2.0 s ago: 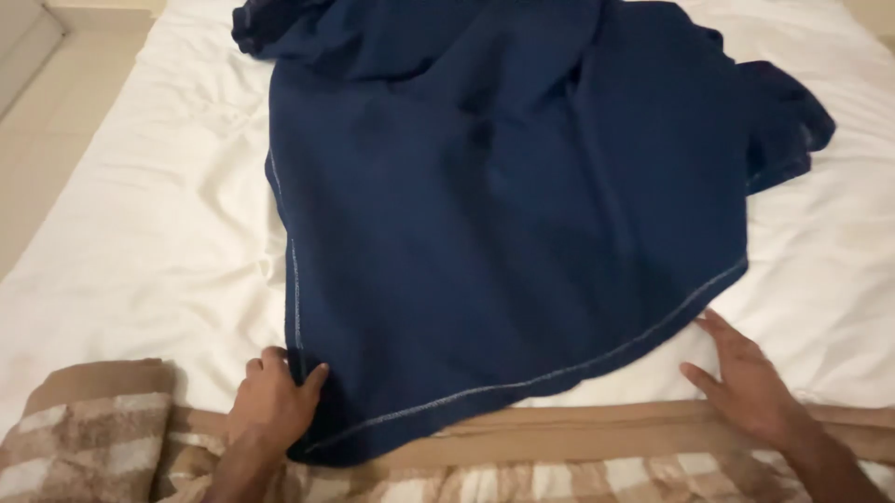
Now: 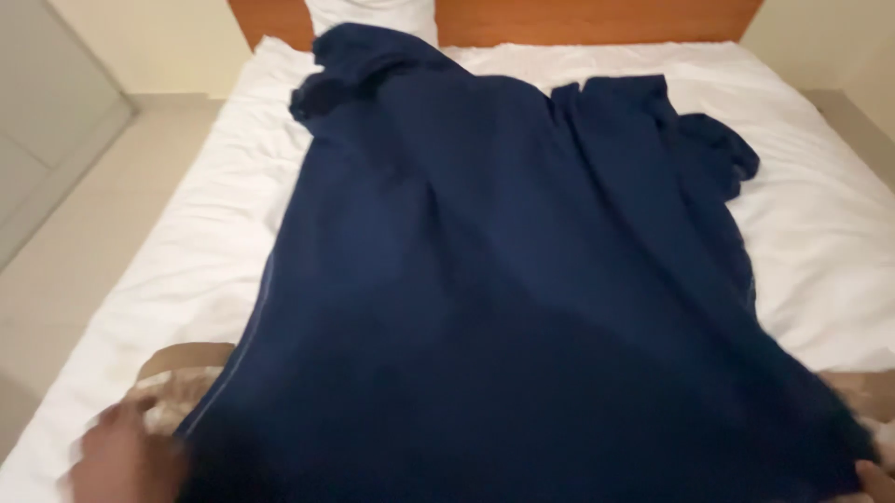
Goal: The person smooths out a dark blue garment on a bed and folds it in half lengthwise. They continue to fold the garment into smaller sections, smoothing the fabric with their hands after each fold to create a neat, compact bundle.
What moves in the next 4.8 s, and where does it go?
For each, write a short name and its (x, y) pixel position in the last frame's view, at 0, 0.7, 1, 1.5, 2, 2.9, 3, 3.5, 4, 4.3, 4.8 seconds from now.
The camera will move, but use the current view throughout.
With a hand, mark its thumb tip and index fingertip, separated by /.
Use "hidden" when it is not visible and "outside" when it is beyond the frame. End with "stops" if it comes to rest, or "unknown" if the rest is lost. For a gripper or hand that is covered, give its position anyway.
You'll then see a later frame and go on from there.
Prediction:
dark blue cloth with white stitching: (503, 272) (499, 324) stops
left hand: (243, 440)/(241, 395) (427, 387)/(404, 355) (420, 385)/(381, 355) outside/(515, 439) (476, 453)/(420, 401) (502, 466)/(456, 406) (502, 470)/(453, 409) outside/(455, 423) (528, 487)/(505, 413) (486, 430)/(451, 387) (506, 455)/(480, 397)
right hand: (830, 469)/(834, 427) (569, 419)/(592, 374) (588, 419)/(630, 382) (524, 484)/(541, 419) (596, 448)/(649, 408) (566, 498)/(619, 420) (580, 495)/(637, 422) outside/(695, 428) (533, 465)/(539, 402) (555, 437)/(574, 386) (564, 435)/(572, 384)

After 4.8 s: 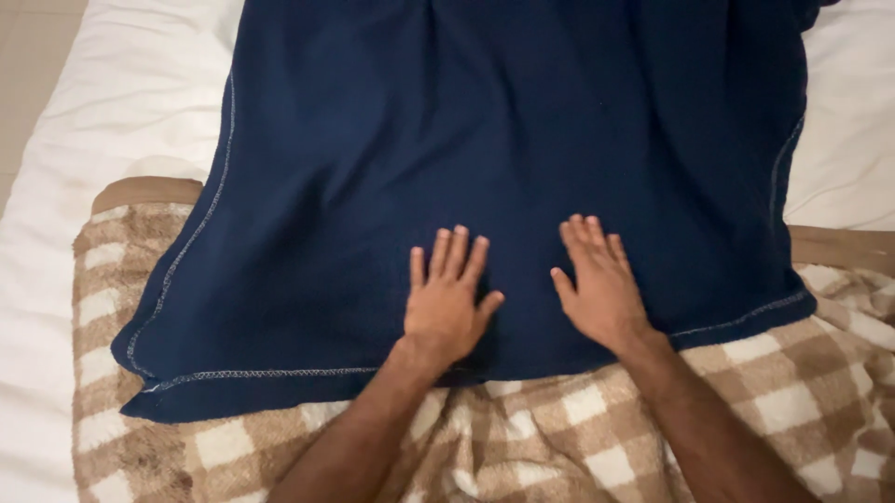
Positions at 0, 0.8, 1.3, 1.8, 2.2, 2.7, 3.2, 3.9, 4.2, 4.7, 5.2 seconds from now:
left hand: (495, 289)/(469, 233) (447, 261)/(416, 225) (487, 291)/(481, 238) (483, 217)/(466, 204) (455, 178)/(442, 134) (412, 171)/(367, 129) (474, 158)/(465, 116) (425, 174)/(391, 134) (429, 192)/(398, 151) (451, 222)/(412, 190) (525, 352)/(520, 283)
right hand: (556, 270)/(570, 220) (572, 256)/(599, 215) (557, 274)/(541, 226) (540, 249)/(540, 239) (552, 197)/(566, 151) (578, 191)/(618, 155) (497, 173)/(511, 132) (552, 195)/(589, 157) (557, 209)/(595, 174) (551, 236)/(589, 198) (536, 308)/(580, 252)

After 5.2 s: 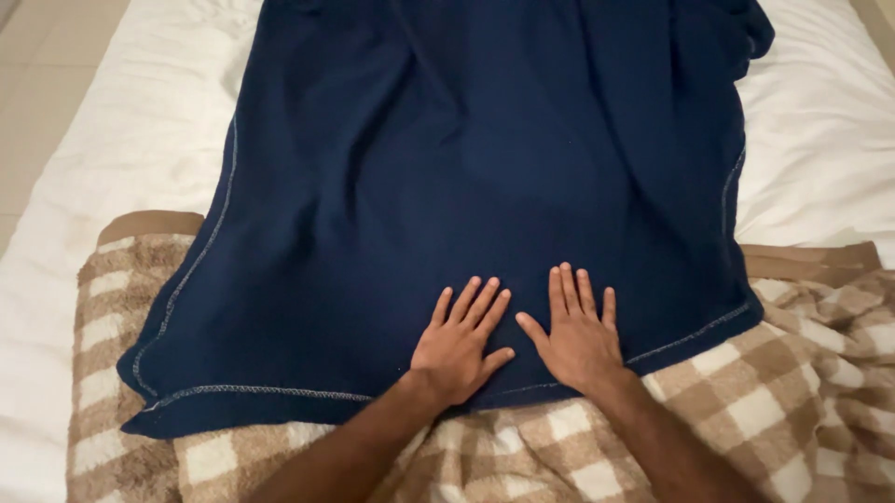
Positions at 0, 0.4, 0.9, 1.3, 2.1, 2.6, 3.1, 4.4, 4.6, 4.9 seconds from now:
left hand: (512, 355)/(507, 293) (497, 408)/(481, 318) (468, 431)/(449, 332) (466, 415)/(447, 321) (484, 246)/(466, 205) (424, 230)/(403, 192) (430, 234)/(395, 193) (415, 242)/(378, 206) stops
right hand: (522, 317)/(560, 268) (529, 365)/(572, 306) (601, 349)/(656, 307) (691, 299)/(727, 332) (548, 243)/(555, 217) (604, 227)/(639, 200) (541, 252)/(563, 207) (548, 246)/(599, 212) stops

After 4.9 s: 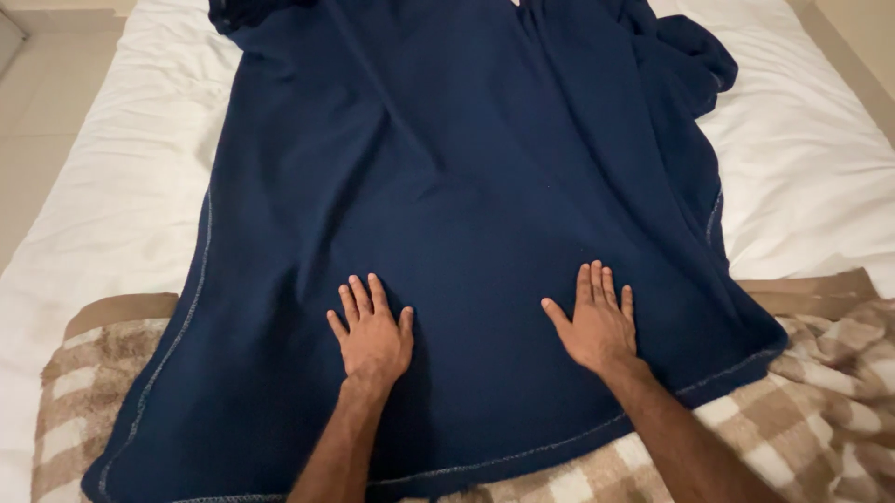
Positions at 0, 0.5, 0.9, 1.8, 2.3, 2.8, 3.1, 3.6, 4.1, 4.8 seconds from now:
left hand: (408, 310)/(368, 277) (487, 336)/(477, 284) (430, 247)/(416, 208) (426, 209)/(413, 180) (379, 211)/(354, 184) (381, 255)/(347, 226) (387, 294)/(351, 265) (403, 336)/(361, 307) (454, 385)/(408, 349) (387, 412)/(324, 397)
right hand: (547, 300)/(590, 265) (497, 325)/(502, 278) (525, 258)/(539, 214) (507, 222)/(520, 184) (583, 207)/(615, 181) (588, 248)/(621, 221) (592, 283)/(626, 251) (603, 321)/(640, 287) (578, 409)/(609, 353) (633, 402)/(683, 395)

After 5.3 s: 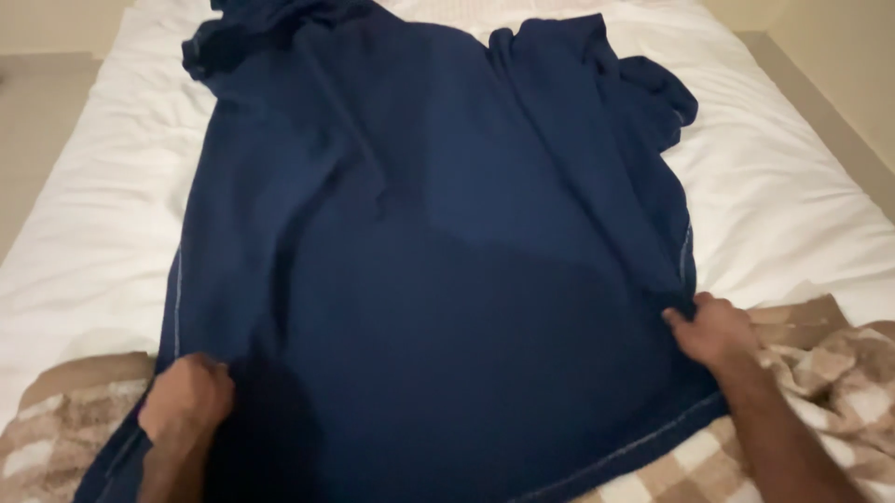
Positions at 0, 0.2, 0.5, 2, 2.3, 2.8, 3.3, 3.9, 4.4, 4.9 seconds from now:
dark blue cloth with white stitching: (436, 238) (441, 245) (442, 244) hidden (435, 304) stops
left hand: (232, 364)/(207, 369) (252, 354)/(203, 356) (274, 370)/(248, 367) unknown
right hand: (667, 308)/(691, 310) (707, 297)/(713, 309) (724, 300)/(699, 309) unknown

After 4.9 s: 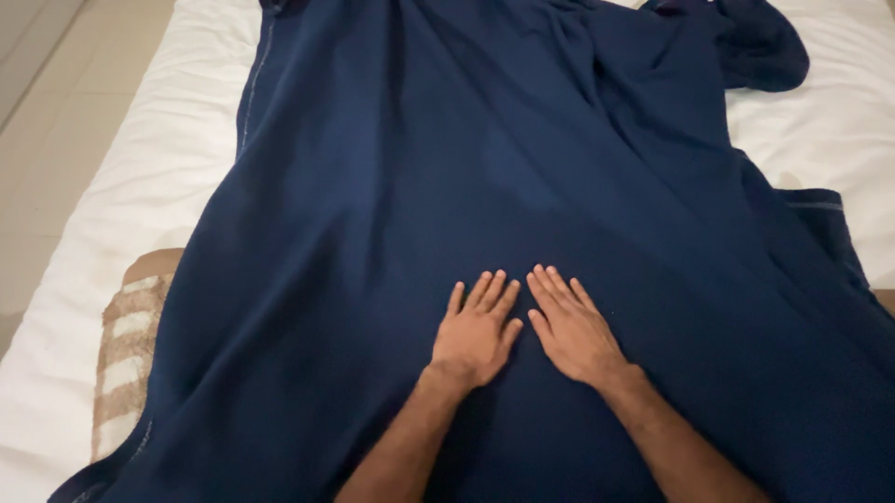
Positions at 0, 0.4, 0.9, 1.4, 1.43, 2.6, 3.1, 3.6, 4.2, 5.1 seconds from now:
left hand: (516, 321)/(509, 279) (473, 296)/(446, 259) (519, 294)/(514, 255) (475, 254)/(454, 216) (475, 254)/(452, 217) (468, 299)/(438, 262) (509, 319)/(496, 278) (434, 286)/(406, 252) (389, 277)/(343, 245) (448, 274)/(410, 234)
right hand: (533, 313)/(534, 275) (556, 289)/(573, 253) (535, 294)/(535, 253) (552, 256)/(572, 221) (554, 257)/(574, 222) (544, 308)/(571, 269) (537, 318)/(547, 277) (600, 292)/(634, 258) (594, 283)/(630, 248) (590, 269)/(629, 238)

